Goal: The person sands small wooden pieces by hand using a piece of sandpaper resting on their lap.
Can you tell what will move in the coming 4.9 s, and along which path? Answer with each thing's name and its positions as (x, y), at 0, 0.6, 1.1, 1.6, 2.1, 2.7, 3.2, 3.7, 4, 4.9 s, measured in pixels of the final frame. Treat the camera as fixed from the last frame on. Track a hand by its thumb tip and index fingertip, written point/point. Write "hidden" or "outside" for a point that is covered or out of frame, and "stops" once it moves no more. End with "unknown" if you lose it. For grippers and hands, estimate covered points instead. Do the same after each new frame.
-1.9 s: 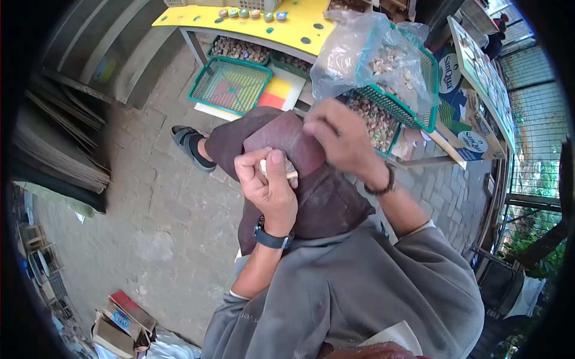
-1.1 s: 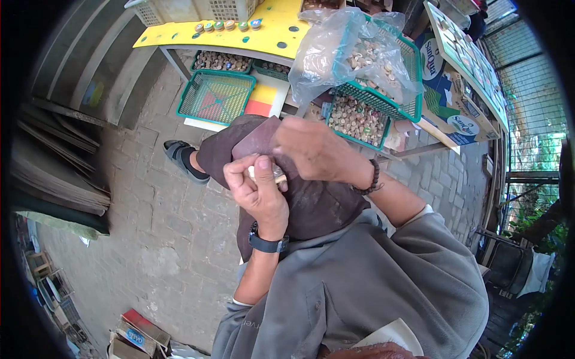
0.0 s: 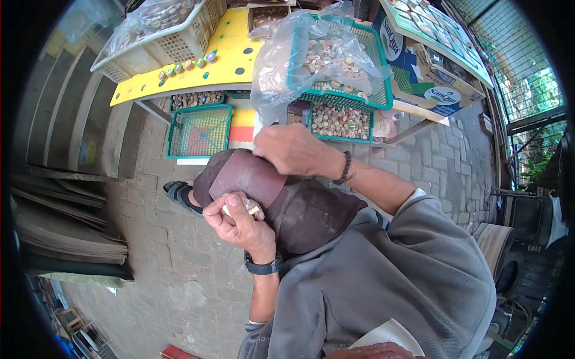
handful of small wooden pieces: (244, 207) (245, 208) (235, 212) (230, 208) (231, 207) (226, 209) (225, 212) (228, 214) (232, 212) (239, 214)
small wooden peg: hidden (266, 137) (258, 25) hidden hidden hidden hidden hidden hidden hidden
left hand: (229, 197)/(229, 201) (230, 198)/(230, 202) (225, 199)/(223, 203) (224, 194)/(220, 197) (219, 196)/(221, 198) (216, 198)/(220, 197) (215, 199)/(216, 201) (217, 205)/(219, 205) (220, 202)/(220, 202) (225, 203)/(226, 205)
right hand: (257, 165)/(259, 157) (277, 145)/(282, 141) (265, 24)/(260, 20) (260, 11)/(258, 8) (264, 201)/(247, 189) (251, 210)/(242, 205) (259, 204)/(242, 199) (251, 202)/(244, 196) (250, 165)/(247, 157) (253, 195)/(252, 189)

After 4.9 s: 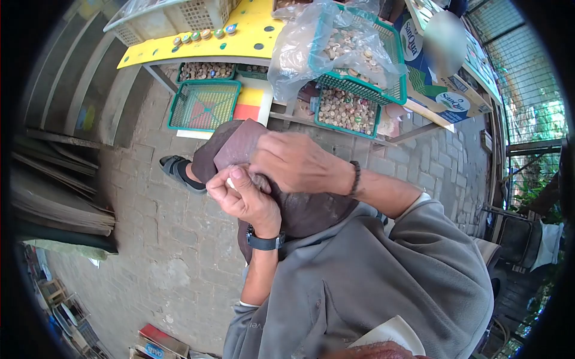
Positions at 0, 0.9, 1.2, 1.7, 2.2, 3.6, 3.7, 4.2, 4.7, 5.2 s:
reddish-brown sandpaper sheet: (246, 148) (246, 148) (246, 148) (246, 148) (246, 148) (246, 148) (246, 148) (246, 154) (250, 165) (256, 158)
handful of small wooden pieces: (246, 183) (251, 179) (250, 177) (245, 180) (243, 180) (248, 180) (243, 188) (221, 193) (225, 199) (234, 200)
left hand: (234, 169)/(233, 172) (243, 164)/(236, 167) (244, 166)/(239, 169) (241, 166)/(235, 170) (237, 168)/(234, 171) (233, 164)/(234, 163) (223, 170)/(230, 166) (232, 174)/(233, 191) (245, 181)/(240, 192) (244, 181)/(248, 185)
right hand: (263, 165)/(264, 158) (275, 143)/(282, 141) (272, 127)/(285, 125) (281, 129)/(270, 127) (274, 136)/(264, 132) (263, 157)/(265, 147) (261, 164)/(262, 153) (259, 176)/(256, 166) (261, 172)/(267, 165) (260, 184)/(262, 176)

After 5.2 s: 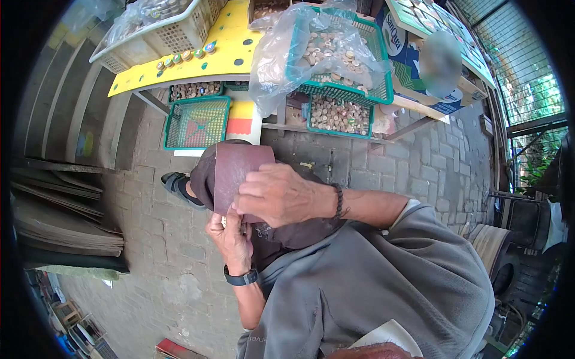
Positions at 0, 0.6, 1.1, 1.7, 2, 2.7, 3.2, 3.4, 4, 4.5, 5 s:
right hand: (245, 205)/(247, 197) (249, 179)/(247, 172) (251, 168)/(248, 161) (258, 124)/(250, 128) (251, 130)/(237, 136) (240, 194)/(236, 186) (248, 194)/(242, 186) (251, 151)/(248, 146) (249, 191)/(246, 182) (253, 146)/(257, 140) (250, 179)/(252, 172)

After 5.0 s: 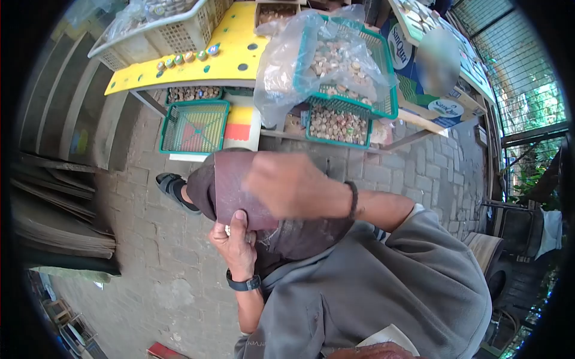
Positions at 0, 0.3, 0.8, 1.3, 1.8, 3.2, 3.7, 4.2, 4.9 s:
small wooden peg: hidden hidden (256, 153) hidden hidden hidden hidden (245, 172) hidden
right hand: (257, 192)/(260, 186) (254, 150)/(259, 145) (263, 139)/(242, 144) (245, 209)/(243, 200) (256, 207)/(253, 204) (257, 202)/(252, 197) (250, 181)/(247, 177) (247, 164)/(236, 159) (248, 188)/(243, 183)

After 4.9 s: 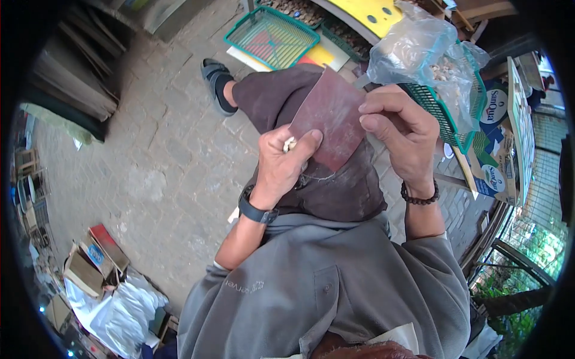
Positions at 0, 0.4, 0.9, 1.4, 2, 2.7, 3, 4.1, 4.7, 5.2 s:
small wooden peg: hidden hidden hidden hidden (381, 108) (367, 124) (333, 123) hidden hidden (363, 109)
right hand: (367, 118)/(365, 110) (341, 120)/(342, 117) (356, 91)/(371, 98) (368, 94)/(370, 95) (395, 103)/(371, 99) (379, 116)/(365, 107) (342, 132)/(341, 123) (338, 123)/(357, 133) (335, 105)/(353, 116) (369, 105)/(363, 102)

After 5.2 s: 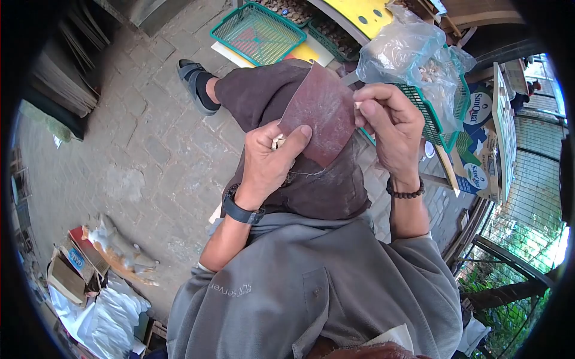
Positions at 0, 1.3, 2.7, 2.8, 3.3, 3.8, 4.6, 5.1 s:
small wooden peg: (358, 105) hidden hidden (368, 93) (377, 105) hidden hidden hidden
right hand: (365, 102)/(358, 98) (349, 94)/(355, 92) (356, 80)/(363, 79) (372, 91)/(369, 84) (393, 101)/(369, 90) (328, 127)/(332, 117) (330, 105)/(348, 113) (441, 32)/(443, 28)

